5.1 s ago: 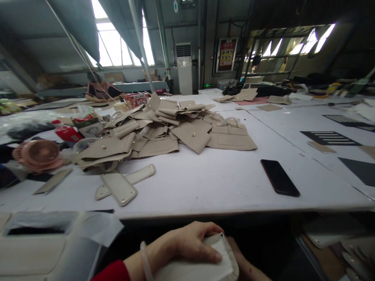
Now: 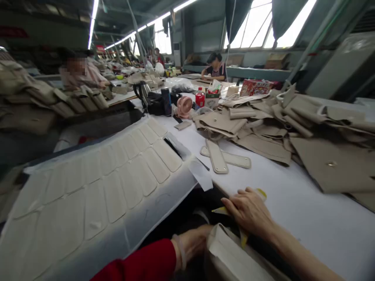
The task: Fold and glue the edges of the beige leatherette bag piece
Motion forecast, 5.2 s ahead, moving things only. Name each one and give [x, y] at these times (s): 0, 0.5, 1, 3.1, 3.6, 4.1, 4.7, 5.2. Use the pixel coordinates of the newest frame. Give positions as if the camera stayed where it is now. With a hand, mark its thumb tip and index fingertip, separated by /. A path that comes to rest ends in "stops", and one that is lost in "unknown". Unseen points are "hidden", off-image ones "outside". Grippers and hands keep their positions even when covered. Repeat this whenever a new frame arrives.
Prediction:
beige leatherette bag: [240, 261] [229, 253] [231, 255] hidden outside outside outside outside
yellow notched scraper tool: [241, 223] [224, 219] [226, 223] [208, 275] [211, 272] [214, 269] [232, 276] [302, 265]
left hand: [194, 234]/[200, 224] [223, 234]/[220, 227] [209, 217]/[212, 219] unknown
right hand: [225, 201]/[236, 215] [204, 211]/[217, 217] [205, 212]/[216, 220] [199, 258]/[188, 250] unknown

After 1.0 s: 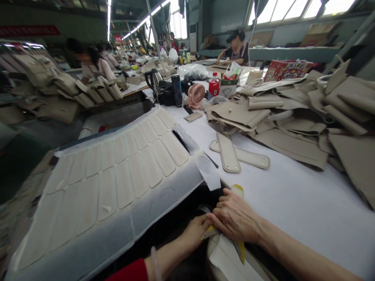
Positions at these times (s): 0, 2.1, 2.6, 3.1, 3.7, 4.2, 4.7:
beige leatherette bag: [234, 264] hidden outside outside outside outside outside
yellow notched scraper tool: [232, 229] outside outside [213, 278] outside outside outside
right hand: [208, 214]/[220, 224] [196, 267]/[186, 251] unknown

